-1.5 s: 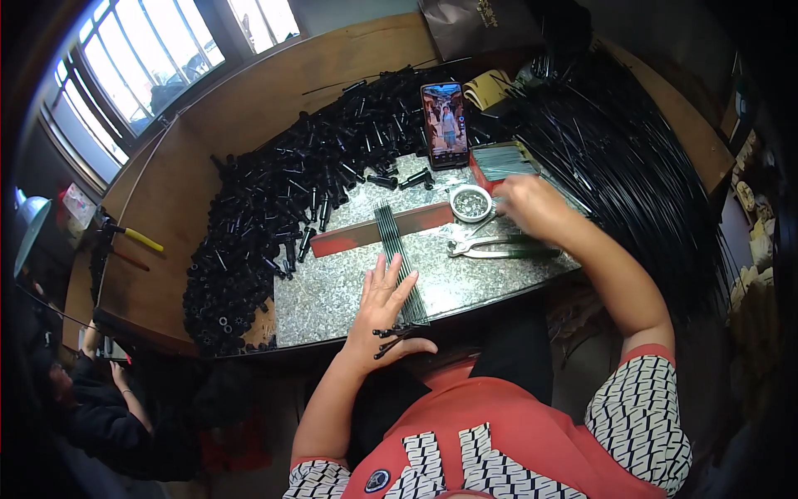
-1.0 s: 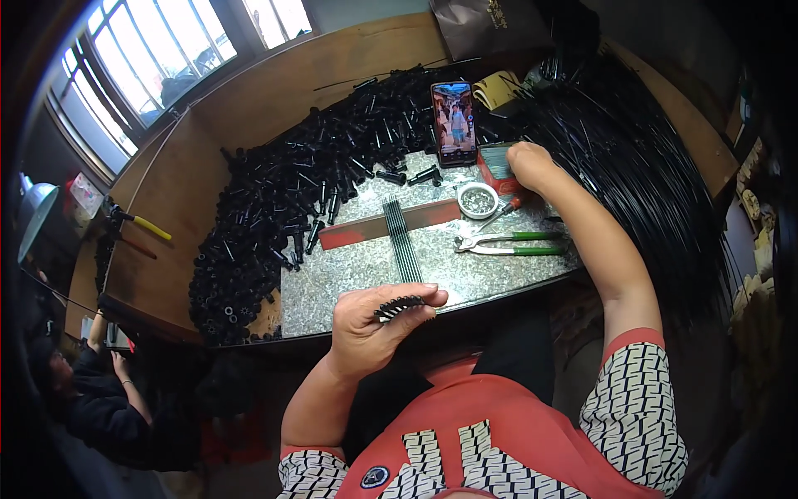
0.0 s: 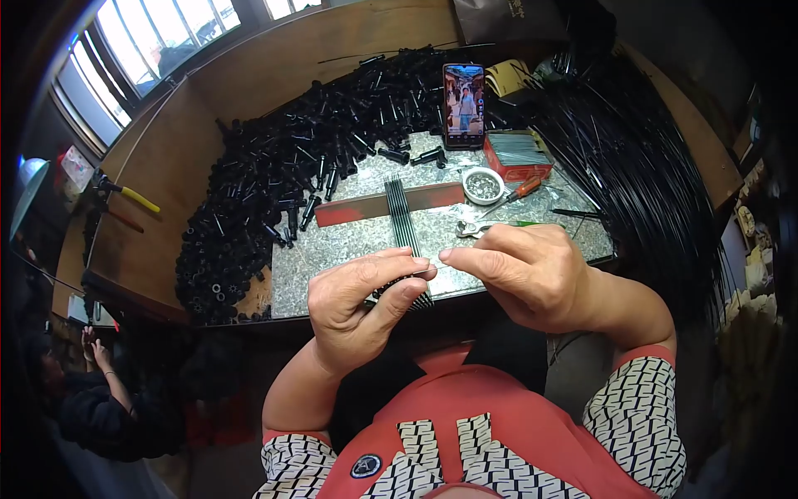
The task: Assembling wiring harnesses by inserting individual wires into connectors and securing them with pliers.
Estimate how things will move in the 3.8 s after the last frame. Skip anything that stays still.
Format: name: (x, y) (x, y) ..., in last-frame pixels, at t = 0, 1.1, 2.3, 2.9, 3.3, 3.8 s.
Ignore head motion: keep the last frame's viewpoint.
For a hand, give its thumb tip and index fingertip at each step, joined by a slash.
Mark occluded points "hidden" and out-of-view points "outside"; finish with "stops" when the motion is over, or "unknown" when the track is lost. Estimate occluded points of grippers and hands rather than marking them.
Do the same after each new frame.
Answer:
bundle of black umbrella ribs: (405, 243) (403, 246) (407, 245) (423, 215) (350, 250) (402, 276)
thin silver wire: (440, 258) (440, 267) (385, 294) hidden hidden hidden
left hand: (421, 280)/(421, 263) (433, 287)/(430, 269) (443, 332)/(438, 290) (449, 273)/(442, 240) (341, 223)/(347, 224) (353, 269)/(373, 260)
right hand: (483, 266)/(452, 252) (494, 257)/(464, 235) (425, 299)/(413, 275) outside (426, 275)/(413, 269) (460, 239)/(433, 251)

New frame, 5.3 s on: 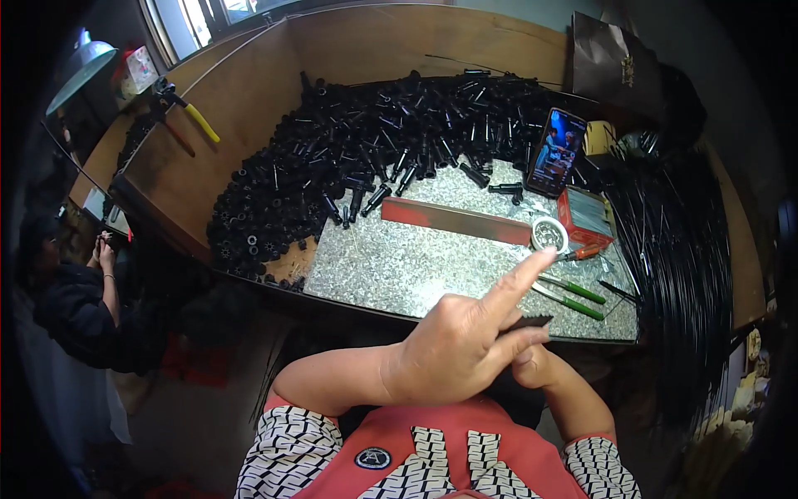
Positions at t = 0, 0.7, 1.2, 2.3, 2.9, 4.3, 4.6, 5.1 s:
bundle of black umbrella ribs: (524, 327) (469, 342) (470, 339) (470, 347) stops
thin silver wire: hidden hidden hidden (468, 283) (462, 279) (457, 281) (458, 283) (453, 292)
short black plastic hub tube: hidden hidden hidden (459, 249) (461, 263) (467, 273) (465, 275) (463, 283)
left hand: (532, 331)/(540, 241) (348, 173)/(365, 161) (355, 172)/(363, 166) (457, 243)/(463, 228) (454, 262)/(463, 242) (465, 295)/(470, 272) (464, 293)/(470, 272) (459, 302)/(470, 286)
right hand: (521, 353)/(471, 338) (464, 318)/(463, 321) (464, 315)/(461, 318) (469, 312)/(465, 322) (467, 310)/(459, 323) (463, 316)/(462, 317) (461, 320)/(462, 316) (459, 326)/(459, 325)

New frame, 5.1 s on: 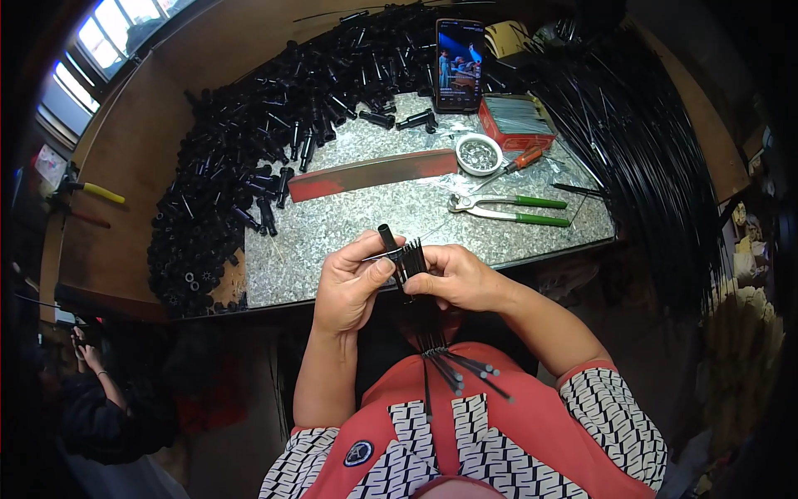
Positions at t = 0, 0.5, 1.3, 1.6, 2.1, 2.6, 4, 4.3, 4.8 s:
thin silver wire: (384, 254) (397, 248) (403, 243) (419, 228) (418, 231) (418, 235) hidden hidden hidden
short black plastic hub tube: (389, 242) (387, 241) (384, 237) (393, 233) (404, 228) (406, 231) (413, 241) (411, 241) (406, 248)
long black plastic runner sleeve: (416, 120) (416, 120) (416, 120) (416, 120) (406, 125) (398, 133) (397, 210) stops
left hand: (391, 264)/(399, 241) (389, 263)/(387, 241) (369, 251)/(397, 236) (376, 247)/(404, 234) (387, 241)/(418, 223) (393, 243)/(422, 224) (400, 250)/(437, 244) (394, 247)/(431, 240) (392, 249)/(426, 241)
right hand: (405, 287)/(407, 285) (401, 286)/(426, 286) (401, 272)/(408, 282) (407, 274)/(409, 275) (418, 128)/(421, 127) (401, 131)/(393, 110) (398, 227)/(372, 190) (397, 223)/(383, 175) (415, 267)/(407, 237)

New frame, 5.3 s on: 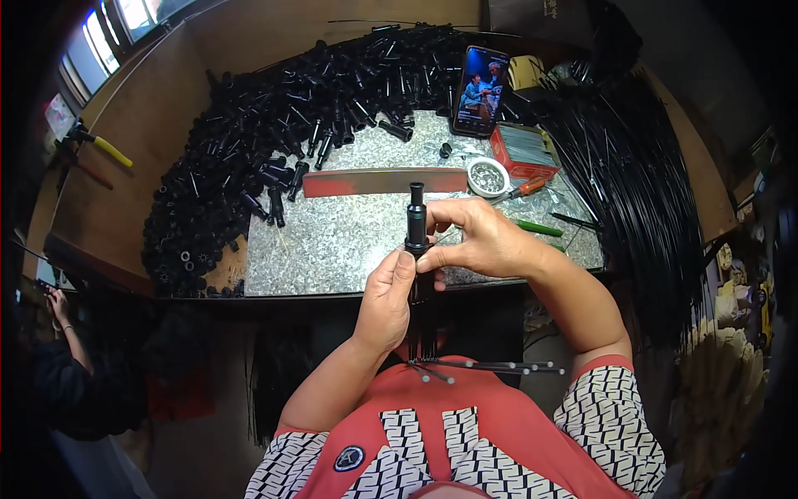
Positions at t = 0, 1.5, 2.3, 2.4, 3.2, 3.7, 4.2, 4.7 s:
bundle of black umbrella ribs: (421, 318) (406, 319) (405, 320) (405, 319) (397, 316) (380, 297) (357, 268) (287, 257)
thin silver wire: hidden (403, 256) (405, 252) (405, 252) (393, 246) (391, 245) (397, 238) (365, 249)
short black plastic hub tube: (416, 249) (383, 258) (381, 263) (381, 263) (371, 255) (368, 253) (371, 243) (320, 245)
long black plastic runner sleeve: (416, 216) (382, 222) (380, 230) (381, 229) (369, 219) (361, 217) (355, 210) (297, 214)
left hand: (404, 252)/(435, 244) (374, 264)/(393, 240) (374, 267)/(399, 246) (373, 266)/(398, 245) (358, 256)/(371, 242) (352, 254)/(380, 236) (344, 242)/(373, 218) (311, 254)/(305, 239)
right hand: (423, 269)/(421, 240) (396, 280)/(407, 295) (399, 280)/(402, 300) (399, 279)/(402, 299) (394, 272)/(390, 289) (389, 267)/(396, 287) (380, 262)/(391, 270) (329, 263)/(349, 264)

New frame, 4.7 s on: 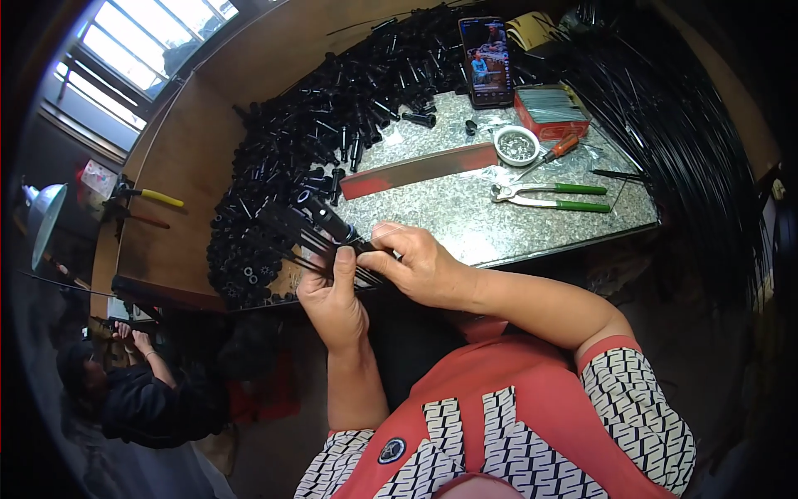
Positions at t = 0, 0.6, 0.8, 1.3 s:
bundle of black umbrella ribs: (327, 256) (320, 264) (315, 269) (328, 257)
thin silver wire: (397, 238) (369, 255) (369, 248) hidden
short black plastic hub tube: (355, 241) (351, 255) (355, 264) (348, 244)
long black plastic runner sleeve: (325, 217) (318, 236) (321, 244) (324, 232)
left hand: (347, 250)/(340, 238) (348, 257)/(328, 243) (343, 268)/(332, 245) (377, 254)/(309, 233)
right hand: (365, 256)/(385, 254) (361, 277)/(384, 269) (362, 283)/(385, 274) (355, 262)/(383, 256)

